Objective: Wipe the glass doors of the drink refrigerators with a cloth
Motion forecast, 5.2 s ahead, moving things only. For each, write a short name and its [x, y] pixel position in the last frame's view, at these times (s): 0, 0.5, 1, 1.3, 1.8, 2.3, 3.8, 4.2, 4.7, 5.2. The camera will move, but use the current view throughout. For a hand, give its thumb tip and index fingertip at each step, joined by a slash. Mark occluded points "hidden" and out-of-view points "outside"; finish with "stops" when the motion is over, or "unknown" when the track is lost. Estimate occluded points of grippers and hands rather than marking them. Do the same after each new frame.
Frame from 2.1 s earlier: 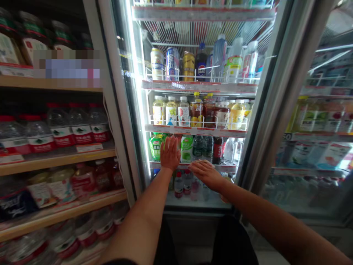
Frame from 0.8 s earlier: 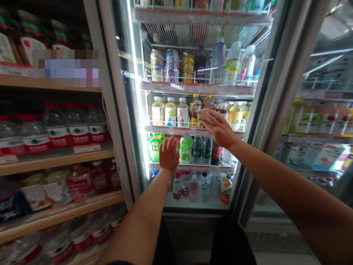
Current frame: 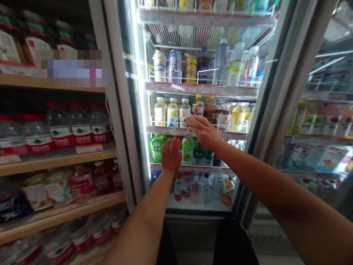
beige cloth: [190, 121] [190, 150] [191, 165] [191, 170] [199, 163] [202, 142] [199, 121] [208, 112] [206, 122] [221, 112]
left hand: [180, 152]/[179, 140] [181, 151]/[179, 140] [180, 152]/[179, 141] [181, 152]/[179, 141] [181, 152]/[179, 141] [181, 152]/[179, 141] [197, 133]/[204, 122] [203, 123]/[211, 111] [200, 132]/[210, 121] [212, 121]/[225, 112]
right hand: [192, 133]/[186, 129] [193, 158]/[184, 154] [191, 175]/[184, 169] [192, 178]/[185, 174] [200, 173]/[193, 170] [204, 151]/[198, 149] [211, 150]/[213, 137] [213, 152]/[213, 139] [222, 131]/[229, 117] [222, 134]/[226, 119]

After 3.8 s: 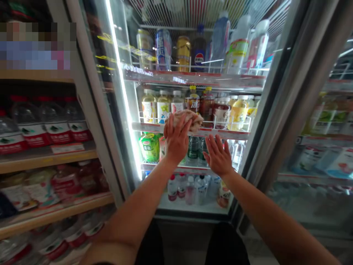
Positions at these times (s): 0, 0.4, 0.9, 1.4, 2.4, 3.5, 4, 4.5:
beige cloth: [188, 120] [199, 108] [197, 120] [216, 108] [201, 143] [189, 141] [188, 134] [207, 107]
left hand: [186, 134]/[193, 121] [193, 122]/[202, 107] [190, 133]/[201, 120] [204, 119]/[220, 108] [187, 148]/[204, 141] [180, 152]/[192, 141] [178, 145]/[191, 133] [195, 120]/[211, 102]
right hand: [204, 153]/[206, 138] [206, 155]/[206, 141] [217, 132]/[225, 114] [217, 135]/[223, 117] [216, 136]/[224, 119] [215, 137]/[223, 119] stops

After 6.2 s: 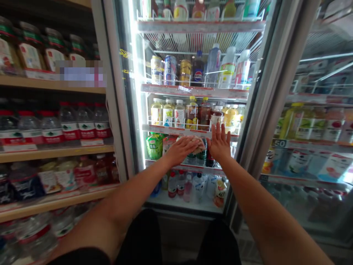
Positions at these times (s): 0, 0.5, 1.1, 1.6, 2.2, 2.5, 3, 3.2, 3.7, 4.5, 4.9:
beige cloth: [196, 145] [197, 158] [193, 142] [183, 134] [194, 115] [206, 114] [193, 128] [193, 143] [185, 141] [179, 165] [178, 155]
left hand: [186, 150]/[199, 144] [190, 166]/[199, 159] [186, 149]/[196, 143] [177, 142]/[186, 133] [186, 124]/[196, 113] [197, 123]/[207, 113] [185, 137]/[194, 127] [184, 152]/[195, 144] [184, 154]/[190, 146] [167, 144]/[166, 133] [167, 144]/[166, 133]

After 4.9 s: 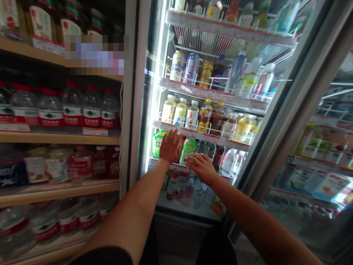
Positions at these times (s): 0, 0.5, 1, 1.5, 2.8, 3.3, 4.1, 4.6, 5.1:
beige cloth: [191, 158] [201, 134] [201, 130] [205, 129] [187, 177] [187, 169] [197, 145] [203, 140] [208, 137]
right hand: [191, 167]/[186, 162] [201, 141]/[193, 134] [205, 137]/[196, 127] [208, 136]/[201, 127] [185, 182]/[181, 179] [187, 176]/[181, 171] [198, 152]/[191, 146] [206, 145]/[198, 139] [210, 144]/[203, 136]

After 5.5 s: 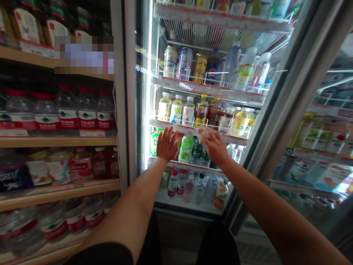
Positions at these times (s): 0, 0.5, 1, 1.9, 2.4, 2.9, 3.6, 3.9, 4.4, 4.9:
beige cloth: [204, 134] [199, 139] [200, 132] [215, 116] [235, 104] [213, 115] [195, 130] [190, 135] [186, 154] [183, 163]
right hand: [207, 142]/[198, 134] [198, 148]/[193, 141] [201, 141]/[194, 136] [220, 123]/[212, 112] [233, 112]/[232, 98] [217, 123]/[209, 112] [195, 139]/[189, 131] [192, 144]/[184, 137] [186, 161]/[179, 157] [180, 172]/[174, 168]

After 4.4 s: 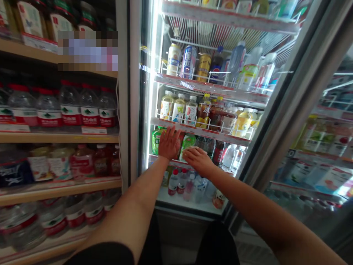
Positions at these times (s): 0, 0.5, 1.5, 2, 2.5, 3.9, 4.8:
beige cloth: [188, 153] [185, 163] [197, 136] [200, 134] [205, 130] [226, 126] [236, 136]
right hand: [188, 160]/[181, 156] [182, 171]/[176, 166] [198, 145]/[192, 137] [203, 140]/[195, 131] [208, 137]/[202, 127] [230, 132]/[225, 121] [238, 144]/[234, 133]

